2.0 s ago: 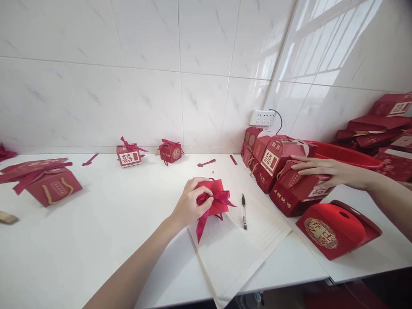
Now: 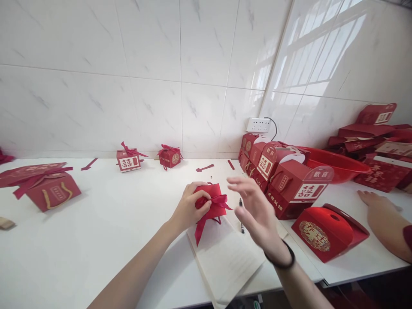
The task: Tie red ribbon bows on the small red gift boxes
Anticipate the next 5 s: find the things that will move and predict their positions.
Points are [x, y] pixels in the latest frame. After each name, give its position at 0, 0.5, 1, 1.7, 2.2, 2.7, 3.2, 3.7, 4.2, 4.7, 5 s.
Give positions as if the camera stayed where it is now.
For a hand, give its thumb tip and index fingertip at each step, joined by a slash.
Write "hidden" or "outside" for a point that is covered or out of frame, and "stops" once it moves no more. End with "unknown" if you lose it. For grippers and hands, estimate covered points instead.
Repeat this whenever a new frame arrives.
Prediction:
left hand: [207, 201]/[210, 202] [206, 201]/[209, 196] [199, 204]/[196, 202] [193, 189]/[190, 194] [200, 191]/[197, 196] [206, 190]/[201, 192] [206, 190]/[201, 190] stops
right hand: [234, 208]/[229, 192] [208, 220]/[213, 178] [208, 221]/[215, 177] [207, 218]/[215, 176] stops

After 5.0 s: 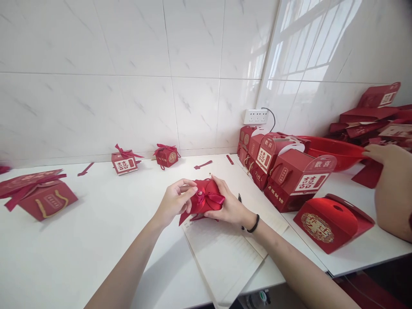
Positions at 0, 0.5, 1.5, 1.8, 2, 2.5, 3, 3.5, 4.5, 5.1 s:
left hand: [199, 187]/[195, 188] [201, 189]/[197, 189] [203, 194]/[197, 191] [202, 192]/[197, 190] [198, 188]/[195, 186] [199, 190]/[196, 189] [197, 189]/[197, 186] [199, 190]/[195, 189] [195, 189]/[189, 193] [191, 190]/[185, 196]

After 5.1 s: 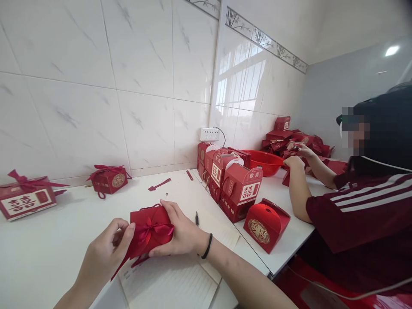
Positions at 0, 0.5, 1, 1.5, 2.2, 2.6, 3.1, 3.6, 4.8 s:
left hand: [134, 226]/[127, 237] [133, 226]/[129, 234] [135, 227]/[131, 233] [139, 229]/[130, 241] [137, 230]/[130, 245] [137, 230]/[131, 245] [137, 230]/[132, 243] [138, 230]/[131, 243] [134, 228]/[131, 237]
right hand: [148, 268]/[159, 198] [149, 262]/[162, 197] [152, 257]/[165, 197] [152, 256]/[164, 198] [163, 222]/[177, 228] unknown

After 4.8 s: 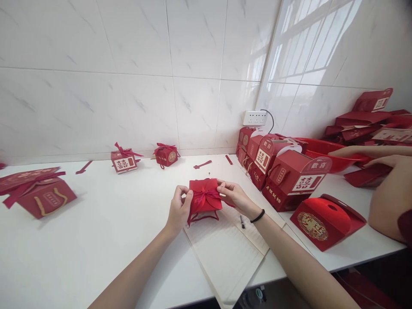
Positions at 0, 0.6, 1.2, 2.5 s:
left hand: [191, 191]/[189, 196] [191, 189]/[187, 195] [189, 188]/[184, 188] [203, 193]/[197, 182]

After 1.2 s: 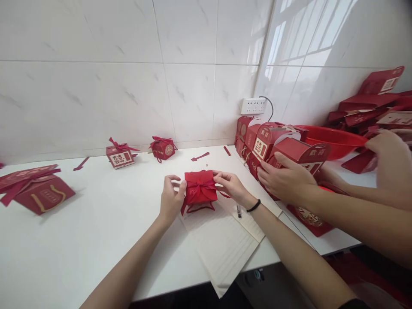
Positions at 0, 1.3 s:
left hand: [184, 180]/[179, 181] [198, 185]/[192, 174]

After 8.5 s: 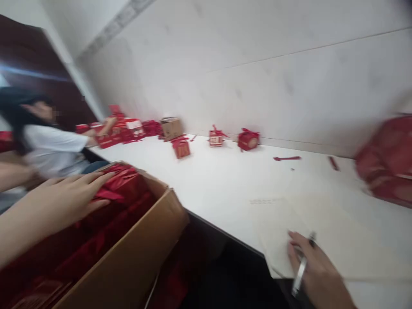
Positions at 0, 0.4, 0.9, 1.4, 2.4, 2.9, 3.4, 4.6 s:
clear pen with black grip: hidden [318, 265] [362, 210] [328, 194] [328, 198] [328, 197] [334, 192] [331, 203]
left hand: [96, 209]/[105, 181] [267, 201]/[268, 198] [290, 201]/[294, 198] [286, 214]/[296, 203] [287, 212]/[298, 205] [287, 213]/[299, 205] [286, 216]/[297, 205] unknown

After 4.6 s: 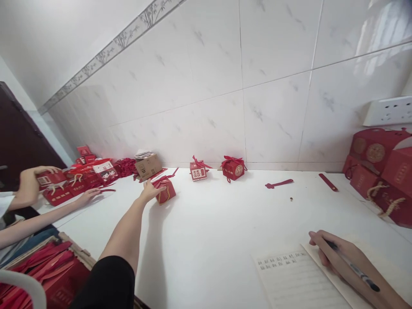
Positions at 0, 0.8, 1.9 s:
dark red gift box with gold handle: hidden [281, 206] [277, 223]
clear pen with black grip: [348, 262] outside outside
right hand: [307, 231]/[312, 248] [335, 214]/[326, 214] [305, 218]/[305, 227]

